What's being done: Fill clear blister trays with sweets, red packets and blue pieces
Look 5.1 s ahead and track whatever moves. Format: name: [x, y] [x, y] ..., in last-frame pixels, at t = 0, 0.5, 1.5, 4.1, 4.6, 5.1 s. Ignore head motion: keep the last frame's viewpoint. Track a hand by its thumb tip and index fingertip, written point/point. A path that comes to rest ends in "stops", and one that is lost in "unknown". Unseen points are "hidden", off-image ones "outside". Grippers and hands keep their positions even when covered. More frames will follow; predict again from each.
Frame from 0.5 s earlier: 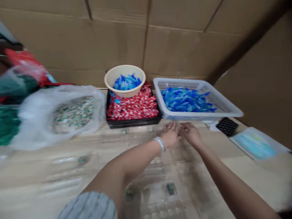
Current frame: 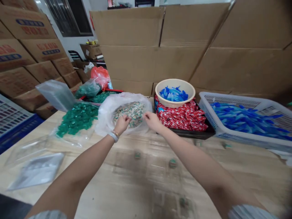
left hand: [132, 119]/[131, 122] [118, 122]/[119, 124] [127, 127]/[128, 128] unknown
right hand: [144, 117]/[145, 121] [135, 122]/[133, 123] [132, 130]/[133, 130] stops

